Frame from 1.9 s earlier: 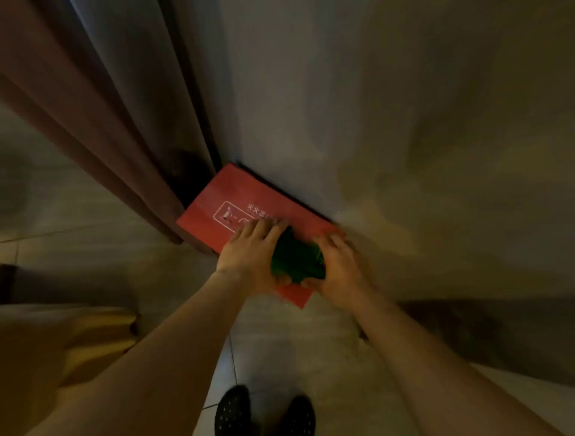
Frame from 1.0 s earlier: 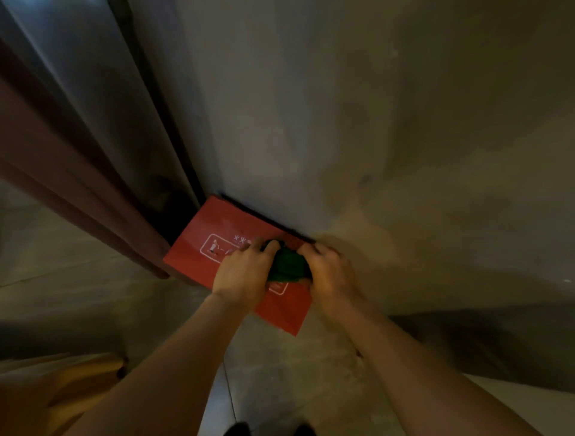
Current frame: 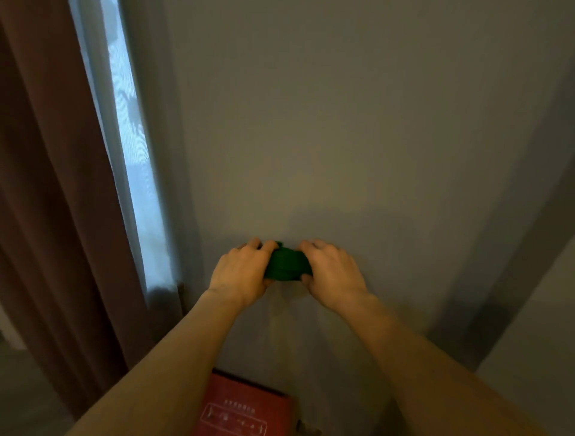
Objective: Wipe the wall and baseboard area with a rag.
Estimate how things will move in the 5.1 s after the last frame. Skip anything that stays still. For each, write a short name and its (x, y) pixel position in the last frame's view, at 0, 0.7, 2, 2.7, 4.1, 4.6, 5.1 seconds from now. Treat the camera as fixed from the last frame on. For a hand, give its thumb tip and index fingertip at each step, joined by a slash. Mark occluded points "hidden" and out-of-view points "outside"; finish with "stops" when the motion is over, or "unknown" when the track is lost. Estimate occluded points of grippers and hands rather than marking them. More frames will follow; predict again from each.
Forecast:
green rag: (287, 263) (331, 229) outside outside outside outside outside
left hand: (275, 274)/(275, 243) (313, 239)/(316, 205) outside outside outside outside outside
right hand: (301, 274)/(300, 252) (351, 241)/(350, 216) outside outside outside outside outside

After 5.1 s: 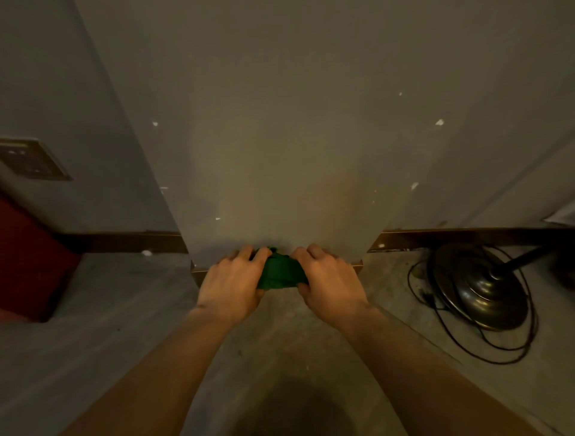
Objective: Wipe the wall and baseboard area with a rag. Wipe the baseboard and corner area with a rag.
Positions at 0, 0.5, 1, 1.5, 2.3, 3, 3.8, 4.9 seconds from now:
green rag: (280, 271) (280, 288) (278, 292) (278, 285) (270, 300) (269, 300) (269, 283) (276, 276)
left hand: (266, 282)/(270, 247) (268, 300)/(271, 271) (269, 304)/(269, 276) (276, 299)/(272, 280) (271, 334)/(250, 290) (273, 333)/(249, 296) stops
right hand: (297, 280)/(294, 255) (293, 296)/(288, 276) (290, 300)/(284, 279) (268, 293)/(282, 276) (284, 309)/(269, 291) (274, 308)/(265, 302) (268, 296)/(260, 287) (265, 295)/(264, 289)

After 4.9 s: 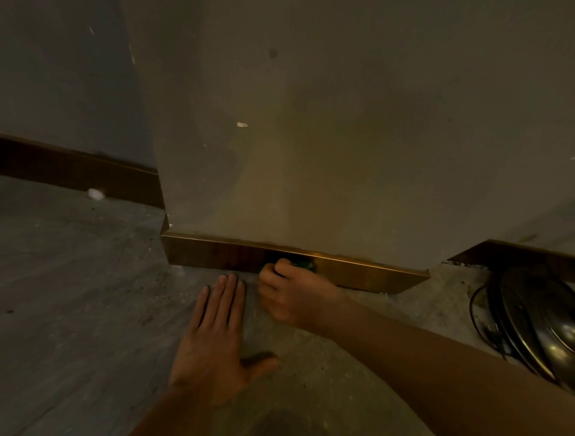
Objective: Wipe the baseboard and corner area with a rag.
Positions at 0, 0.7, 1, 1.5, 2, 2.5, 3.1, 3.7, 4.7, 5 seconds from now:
green rag: (296, 268) (347, 289) (366, 328) (409, 342) (506, 359) (481, 324) (499, 301) (521, 308) (486, 286) (473, 274)
left hand: (279, 355)/(241, 289) (285, 356)/(248, 288) (321, 356)/(291, 273) (398, 346)/(408, 311) (482, 342)/(501, 307) (454, 311)/(471, 265) (483, 297)/(489, 255) (506, 306)/(511, 273) (501, 308)/(465, 266) (483, 346)/(439, 285)
right hand: (277, 295)/(273, 284) (370, 315)/(348, 295) (380, 343)/(361, 296) (413, 355)/(434, 305) (515, 370)/(566, 328) (496, 329)/(532, 264) (506, 309)/(525, 258) (523, 317)/(531, 279) (492, 299)/(492, 262) (476, 292)/(479, 246)

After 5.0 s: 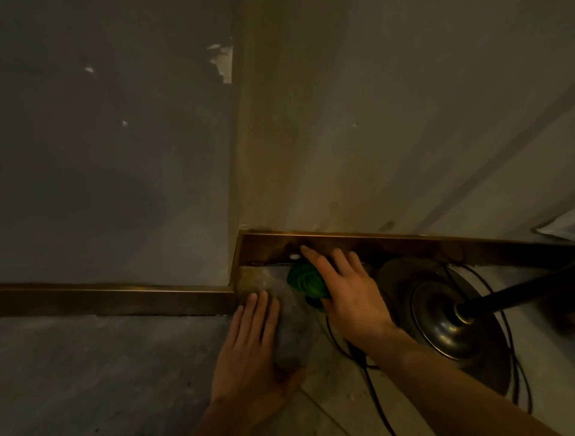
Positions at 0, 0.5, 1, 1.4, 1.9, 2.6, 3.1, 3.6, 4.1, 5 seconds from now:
green rag: (306, 280) (285, 281) (269, 266) (289, 264) (316, 267) (342, 253) (341, 258) (311, 308) (298, 326) (165, 309)
left hand: (314, 367)/(276, 297) (307, 368)/(274, 313) (306, 364)/(273, 301) (306, 366)/(273, 303) (308, 368)/(275, 304) (308, 369)/(276, 307) (321, 335)/(274, 262) (324, 367)/(303, 253) (277, 341)/(289, 282) (149, 324)/(160, 248)
right hand: (319, 299)/(305, 246) (303, 301)/(280, 283) (280, 280)/(270, 279) (301, 275)/(294, 274) (330, 277)/(318, 266) (355, 263)/(346, 235) (343, 261)/(349, 234) (302, 324)/(316, 284) (277, 379)/(296, 292) (135, 361)/(161, 280)

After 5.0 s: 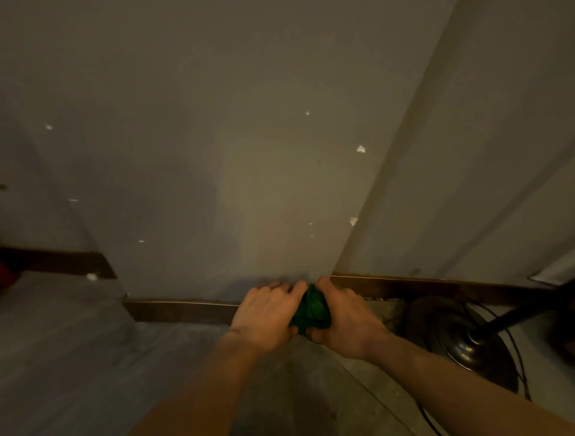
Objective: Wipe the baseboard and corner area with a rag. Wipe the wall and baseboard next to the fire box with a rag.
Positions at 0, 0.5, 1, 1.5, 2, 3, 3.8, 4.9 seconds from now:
green rag: (311, 310) (190, 301) (57, 322) (26, 307) (47, 292) (46, 286) (66, 269) (98, 269)
left hand: (299, 318)/(303, 282) (177, 310)/(185, 270) (53, 338)/(57, 296) (24, 319)/(20, 287) (49, 307)/(37, 278) (77, 358)/(57, 326) (74, 361)/(56, 330) (71, 360)/(55, 327)
right hand: (304, 331)/(313, 296) (179, 324)/(193, 287) (45, 343)/(57, 306) (14, 328)/(21, 294) (35, 309)/(40, 282) (57, 292)/(41, 293) (70, 302)/(57, 285) (98, 296)/(98, 287)

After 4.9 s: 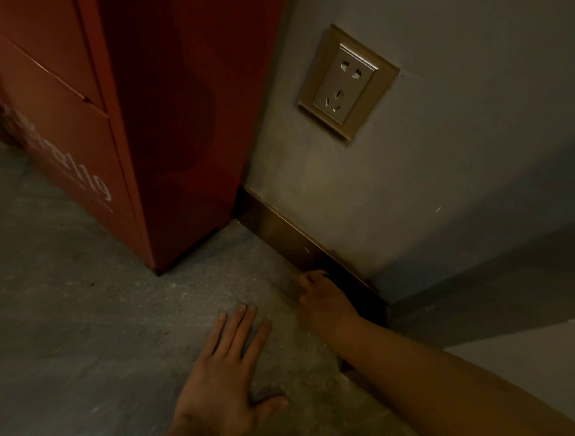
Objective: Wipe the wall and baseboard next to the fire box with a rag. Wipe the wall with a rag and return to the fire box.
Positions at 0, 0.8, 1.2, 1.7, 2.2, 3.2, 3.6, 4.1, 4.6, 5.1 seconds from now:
green rag: (322, 271) (294, 262) (310, 249) (329, 282) (313, 346) outside outside outside hidden hidden
left hand: (288, 401)/(268, 325) (289, 403)/(267, 327) (288, 401)/(267, 326) (287, 403)/(265, 328) (294, 404)/(268, 329) outside/(416, 424) outside outside unknown
right hand: (313, 308)/(309, 292) (293, 290)/(280, 280) (293, 274)/(281, 257) (328, 311)/(318, 291) (323, 337)/(313, 313) outside outside outside unknown

